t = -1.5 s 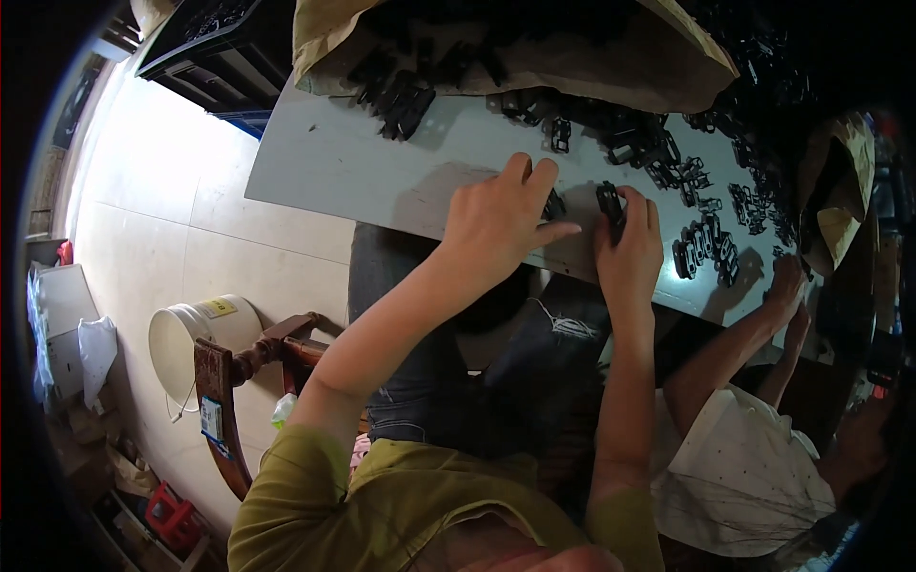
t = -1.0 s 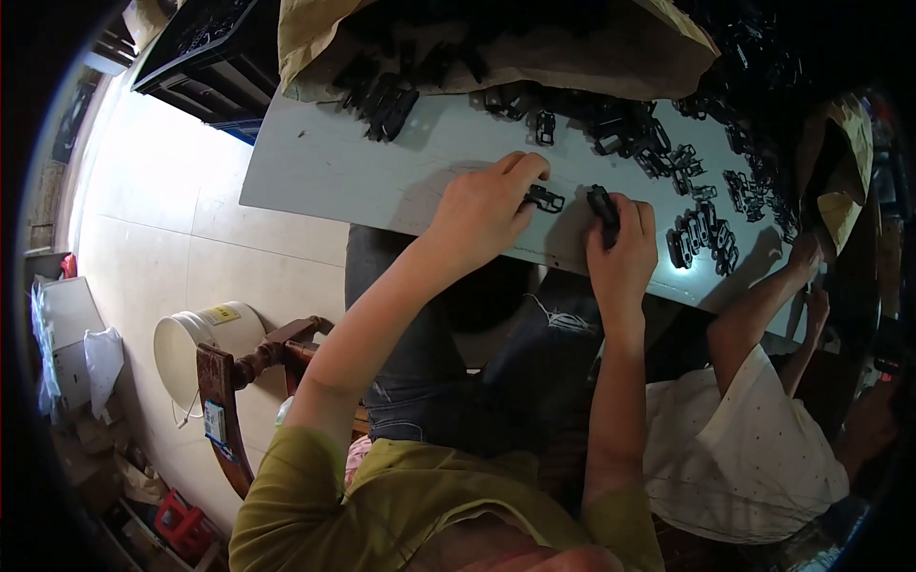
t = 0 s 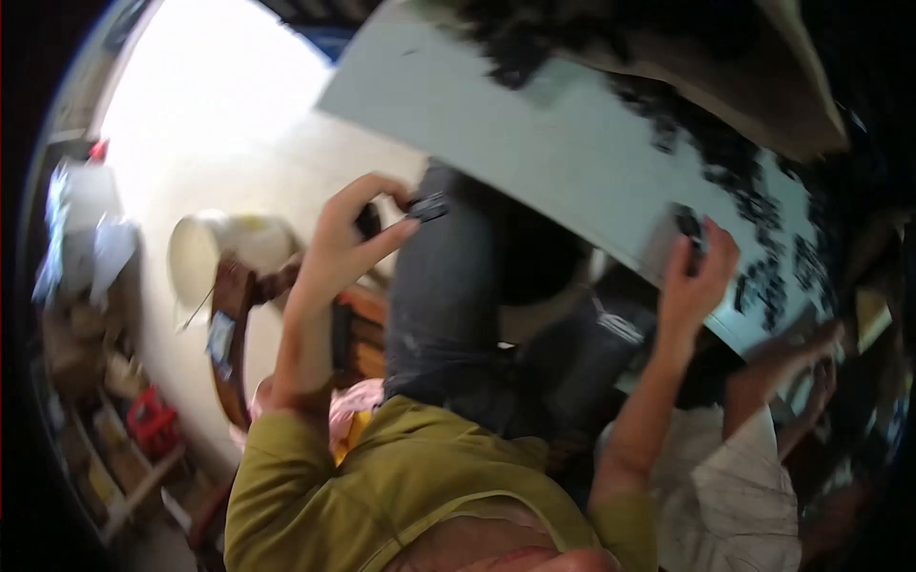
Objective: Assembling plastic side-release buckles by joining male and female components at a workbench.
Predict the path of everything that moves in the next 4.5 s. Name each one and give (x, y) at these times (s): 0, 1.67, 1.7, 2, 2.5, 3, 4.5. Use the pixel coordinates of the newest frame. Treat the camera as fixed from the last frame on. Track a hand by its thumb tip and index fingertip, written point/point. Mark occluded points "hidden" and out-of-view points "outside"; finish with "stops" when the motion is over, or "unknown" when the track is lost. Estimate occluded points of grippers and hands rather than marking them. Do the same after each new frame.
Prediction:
short black buckle cover: (690, 235) (667, 213) (667, 213) (671, 214) (678, 216) (636, 196) hidden
long black pronged buckle piece: hidden (510, 55) (511, 55) (533, 104) (558, 168) (561, 178) (567, 218)
black slotted buckle frame: (666, 134) (666, 134) (666, 134) (646, 145) (632, 189) hidden hidden
left hand: (413, 232)/(407, 204) (502, 81)/(492, 62) (503, 81)/(494, 63) (517, 124)/(508, 98) (549, 184)/(552, 151) (558, 190)/(571, 164) (563, 208)/(566, 204)
right hand: (684, 235)/(705, 219) (660, 198)/(678, 183) (656, 184)/(674, 171) (638, 157)/(649, 142) (667, 226)/(687, 210) (634, 201)/(659, 192) (646, 221)/(657, 211)

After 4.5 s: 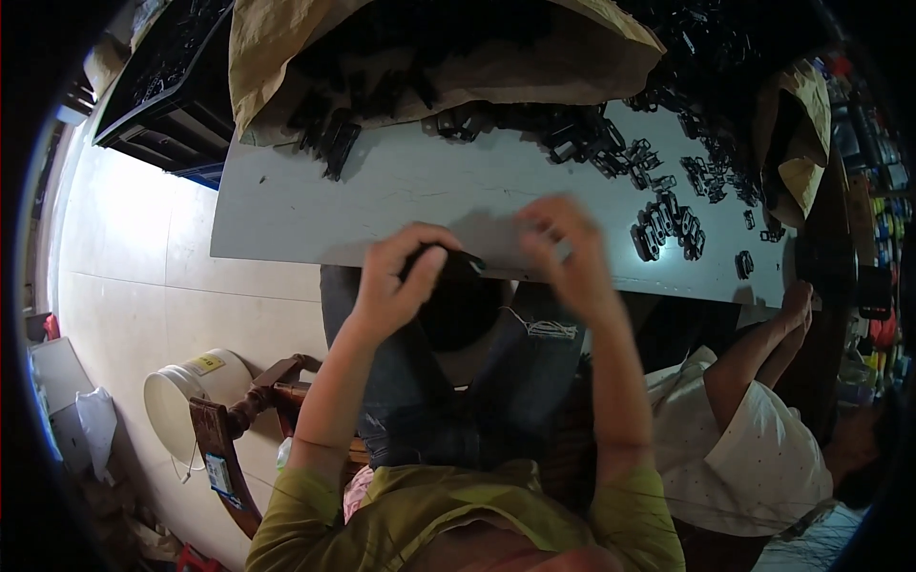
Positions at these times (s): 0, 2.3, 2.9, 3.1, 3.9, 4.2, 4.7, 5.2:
long black pronged buckle piece: hidden (456, 222) (454, 225) (461, 250) hidden hidden hidden hidden
short black buckle cover: hidden (533, 219) (505, 239) (499, 267) hidden hidden hidden hidden
bunch of black buckle frames: (638, 162) (638, 162) (638, 162) (638, 162) (644, 168) (565, 193) (523, 192) (523, 192)
left hand: (444, 255)/(448, 250) (451, 214)/(461, 202) (464, 235)/(470, 198) (469, 256)/(478, 220) (469, 310)/(481, 293) (470, 302)/(484, 290) (467, 259)/(481, 237) (360, 141)/(354, 113)
right hand: (532, 230)/(540, 216) (528, 224)/(540, 204) (482, 256)/(490, 230) (480, 278)/(490, 262) (624, 163)/(637, 150) (535, 198)/(553, 172) (576, 240)/(575, 215) (505, 148)/(497, 131)

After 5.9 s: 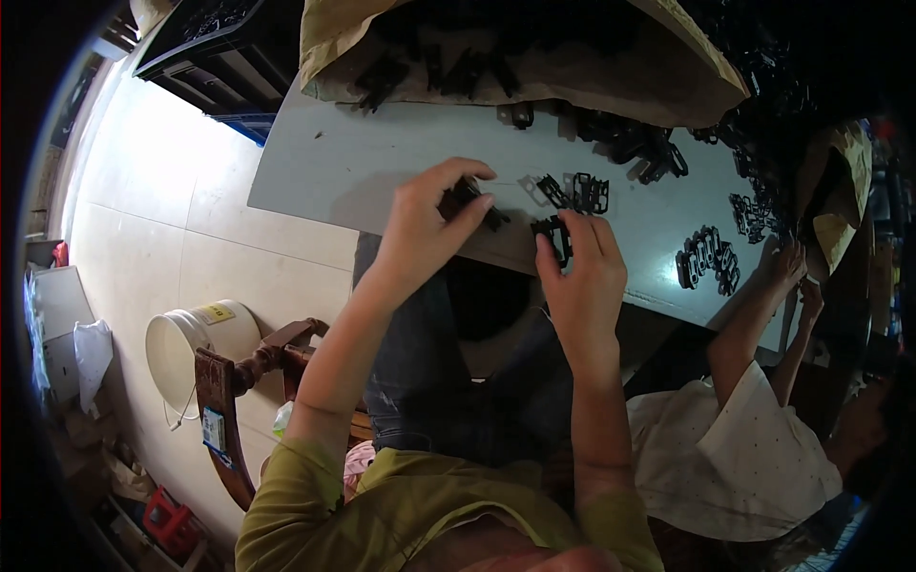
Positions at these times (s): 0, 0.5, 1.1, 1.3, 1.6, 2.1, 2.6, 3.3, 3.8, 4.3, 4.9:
long black pronged buckle piece: (474, 203) (485, 214) (485, 220) (512, 255) (508, 264) (517, 265) hidden hidden hidden hidden hidden
short black buckle cover: (560, 240) (551, 243) (515, 242) (544, 279) (538, 288) hidden hidden hidden hidden hidden hidden
long black pronged buckle piece: hidden hidden hidden hidden hidden hidden hidden hidden (435, 79) (429, 157) (464, 218)
short black buckle cover: hidden hidden hidden hidden hidden hidden hidden (623, 163) (621, 209) (617, 254) (536, 221)
left hand: (484, 197)/(486, 170) (483, 203)/(492, 192) (479, 221)/(494, 182) (498, 254)/(512, 214) (496, 270)/(520, 246) (493, 261)/(515, 249) (493, 132)/(512, 113) (458, 96)/(442, 69) (448, 81)/(440, 60) (429, 117)/(445, 110) (460, 203)/(471, 197)
right hand: (549, 239)/(566, 214) (545, 251)/(560, 224) (497, 242)/(520, 218) (510, 283)/(535, 278) (509, 294)/(524, 287) (550, 286)/(548, 273) (575, 236)/(564, 204) (615, 168)/(615, 153) (591, 235)/(592, 220) (605, 254)/(623, 235) (536, 229)/(550, 213)

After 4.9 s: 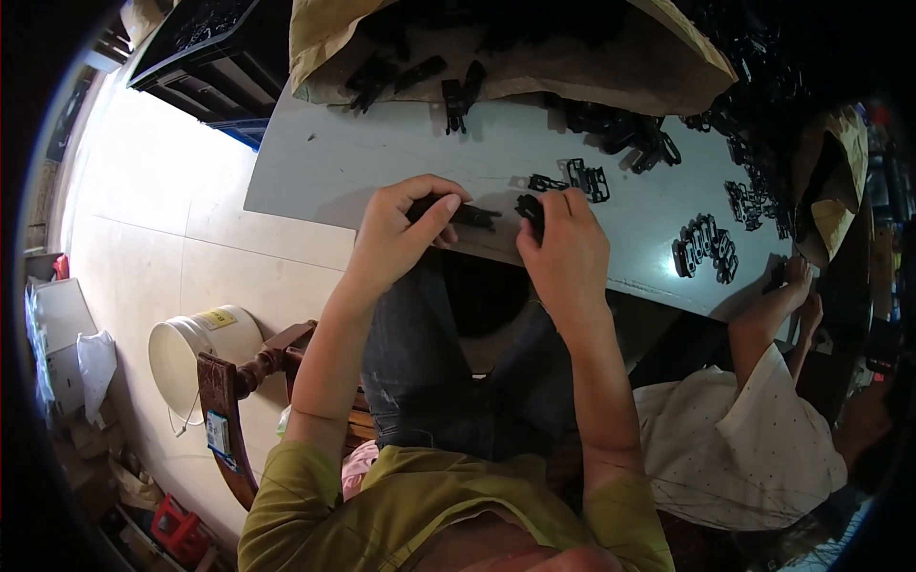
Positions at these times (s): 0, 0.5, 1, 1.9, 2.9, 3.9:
long black pronged buckle piece: (458, 213) (481, 226) (502, 280) hidden hidden hidden
short black buckle cover: (531, 214) (535, 253) (539, 297) hidden hidden hidden
black slotted buckle frame: (547, 183) (547, 183) (547, 183) (539, 203) (544, 209) (524, 237)
short black buckle cover: hidden hidden hidden hidden (639, 228) (542, 239)
left hand: (453, 199)/(464, 192) (490, 226)/(498, 203) (502, 291)/(523, 243) (454, 92)/(439, 62) (492, 213)/(497, 186) (478, 244)/(488, 218)
right hand: (531, 222)/(544, 206) (509, 248)/(510, 215) (509, 308)/(533, 299) (536, 218)/(544, 204) (662, 238)/(658, 219) (532, 247)/(534, 220)

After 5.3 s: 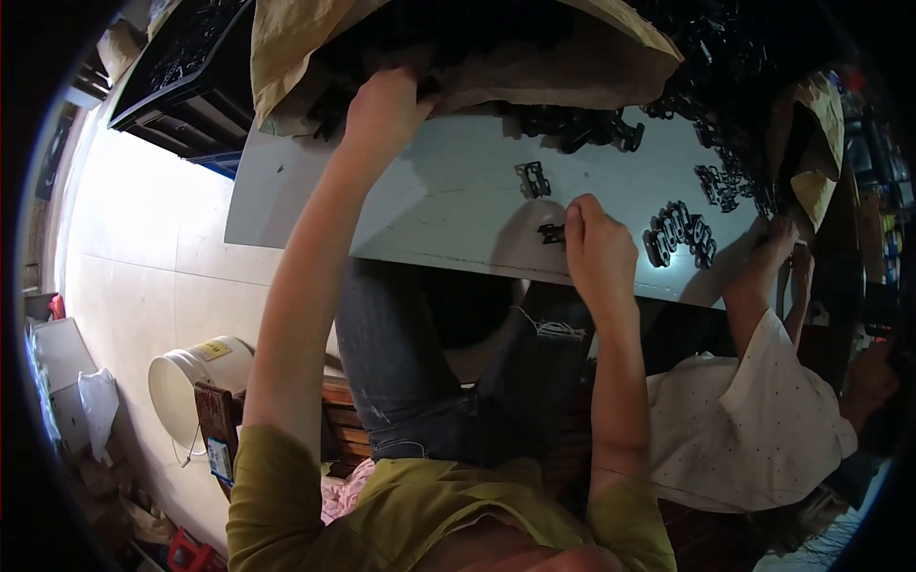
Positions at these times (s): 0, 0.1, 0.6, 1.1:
long black pronged buckle piece: (426, 86) (427, 89) (440, 192) (472, 226)
short black buckle cover: hidden hidden (612, 199) (595, 223)
left hand: (414, 99)/(405, 81) (420, 101)/(410, 82) (448, 188)/(458, 158) (469, 214)/(472, 205)
right hand: (582, 216)/(578, 207) (617, 189)/(612, 177) (618, 183)/(616, 171) (608, 227)/(597, 203)

